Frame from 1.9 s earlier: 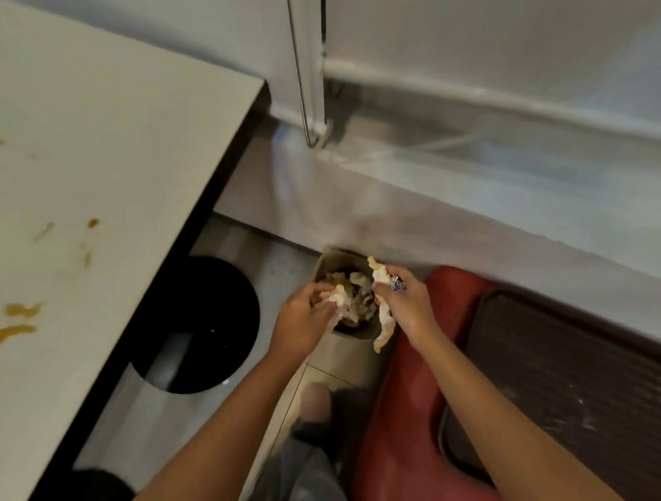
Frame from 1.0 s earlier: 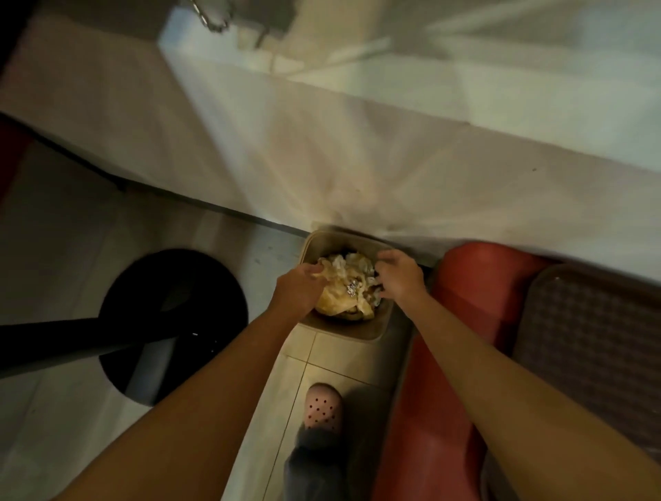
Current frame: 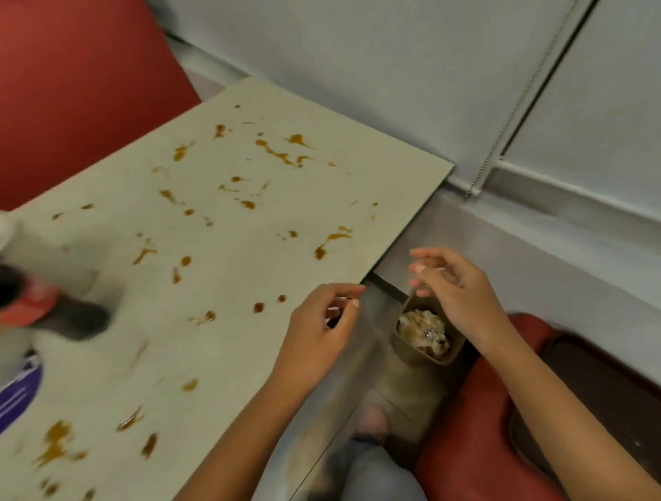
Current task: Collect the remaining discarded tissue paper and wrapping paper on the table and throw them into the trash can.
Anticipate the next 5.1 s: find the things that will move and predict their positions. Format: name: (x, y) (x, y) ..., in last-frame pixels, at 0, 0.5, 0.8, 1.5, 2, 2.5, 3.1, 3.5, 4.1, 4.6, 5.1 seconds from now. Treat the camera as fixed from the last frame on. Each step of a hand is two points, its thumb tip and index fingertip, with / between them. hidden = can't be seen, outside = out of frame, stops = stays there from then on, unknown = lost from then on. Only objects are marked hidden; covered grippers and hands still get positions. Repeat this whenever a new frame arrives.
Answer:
large stained tissue wad: hidden outside outside outside outside outside outside outside outside outside (169, 404)
crumpled stained tissue: hidden outside outside outside outside outside outside outside outside outside (352, 369)
black straw: hidden outside outside outside outside outside outside outside outside outside (334, 368)
left hand: (359, 298)/(373, 289) outside outside outside outside outside outside outside unknown
right hand: (416, 263)/(408, 254) (11, 440)/outside outside outside outside outside outside outside outside outside (327, 318)/(343, 284)

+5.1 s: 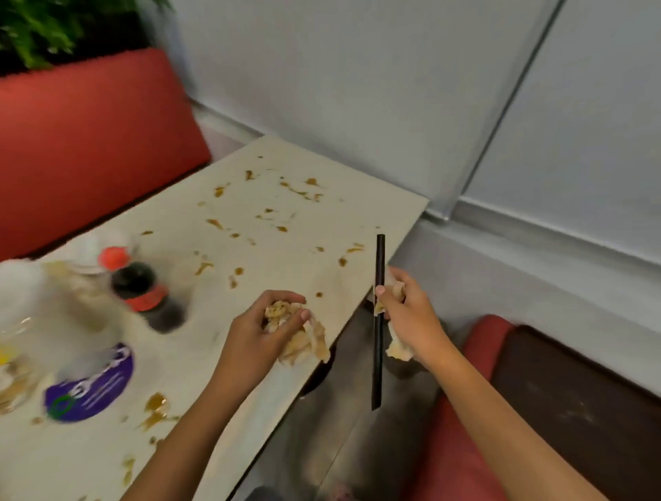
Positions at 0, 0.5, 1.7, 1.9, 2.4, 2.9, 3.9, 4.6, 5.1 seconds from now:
large stained tissue wad: (296, 331) (432, 299) (410, 331) (413, 328) (408, 335) (408, 335) hidden hidden hidden
crumpled stained tissue: (393, 315) (498, 313) (424, 341) (426, 338) (427, 345) (427, 345) hidden hidden hidden
black straw: (378, 321) (482, 320) (421, 336) stops
left hand: (307, 312)/(305, 304) (441, 285)/(443, 279) (413, 322)/(407, 318) (412, 318)/(408, 311) (426, 305)/(426, 302) (448, 245)/(450, 237) (104, 394)/(125, 372) outside outside
right hand: (378, 281)/(381, 264) (497, 290)/(504, 282) (421, 338)/(425, 338) (423, 333)/(428, 335) (447, 307)/(445, 306) (472, 255)/(466, 251) (184, 343)/(173, 334) outside outside

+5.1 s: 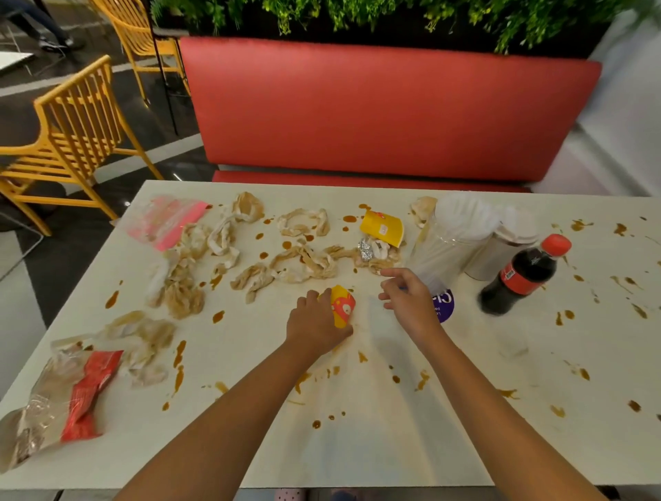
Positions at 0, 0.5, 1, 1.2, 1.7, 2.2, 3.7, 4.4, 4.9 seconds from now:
flattened yellow paper cup with red logo: (341, 308) (325, 287) (275, 257) (265, 269) (274, 287) (357, 319) outside outside outside
crushed yellow paper cup: (382, 228) (382, 228) (369, 219) (369, 225) (355, 219) (445, 320) outside outside outside
left hand: (353, 324)/(328, 282) (325, 294)/(312, 267) (272, 264)/(262, 243) (265, 276)/(255, 254) (273, 296)/(269, 270) (354, 325)/(359, 301) outside outside outside
right hand: (387, 279)/(380, 270) (371, 241)/(365, 233) (363, 226)/(376, 208) (362, 241)/(377, 218) (371, 226)/(362, 204) (444, 329)/(454, 298) outside outside outside

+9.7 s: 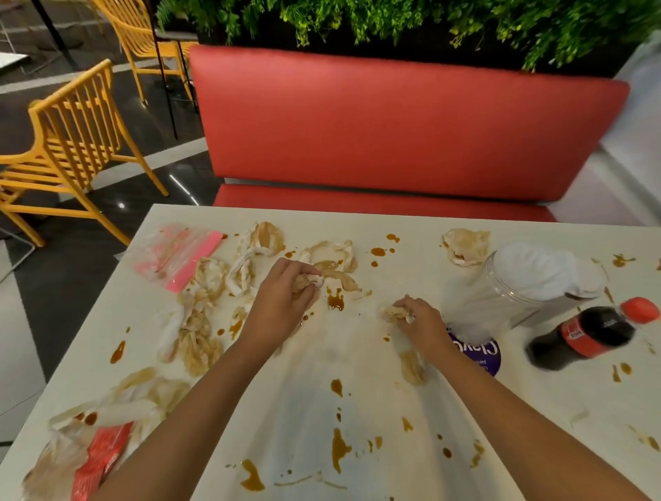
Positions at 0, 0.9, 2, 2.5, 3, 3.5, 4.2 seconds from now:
long twisted stained tissue: (313, 282) (522, 343) outside outside outside outside outside
stained tissue with foil ball: (403, 318) outside outside outside outside outside outside
left hand: (315, 282)/(319, 273) (552, 355)/(558, 340) outside outside outside outside outside
right hand: (398, 319)/(393, 306) (651, 389)/outside outside outside outside outside outside

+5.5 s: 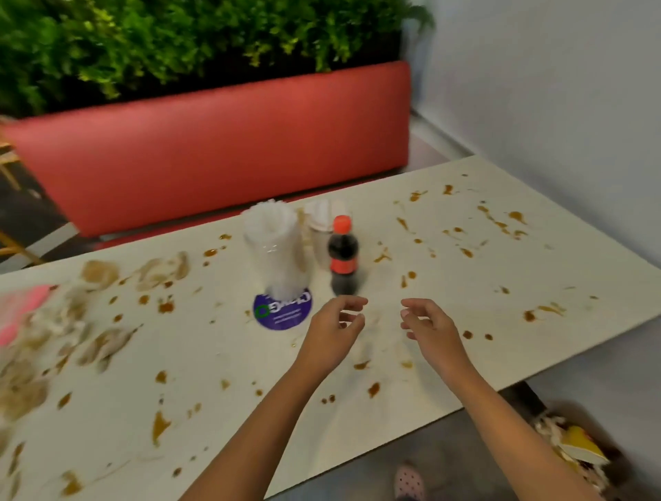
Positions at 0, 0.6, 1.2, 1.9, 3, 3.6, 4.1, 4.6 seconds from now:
small twisted stained tissue: (104, 347) (104, 347) (104, 347) (117, 344) outside (46, 322) (39, 321) outside
long white and brown tissue: (83, 300) (83, 300) (83, 300) (83, 300) (86, 302) (82, 279) (87, 283) (98, 302)
crumpled stained tissue: (36, 329) (36, 329) (36, 329) (36, 329) (36, 329) (47, 316) (41, 316) outside
left hand: (361, 313)/(368, 299) (212, 313)/(217, 300) (111, 337)/(115, 323) (109, 342)/(119, 325) outside (45, 320)/(45, 312) (34, 323)/(46, 309) outside
right hand: (403, 309)/(398, 302) (255, 302)/(250, 297) (174, 309)/(163, 307) (144, 317)/(132, 314) (73, 328)/(72, 319) (68, 281)/(66, 272) (71, 279)/(69, 270) (90, 303)/(83, 302)

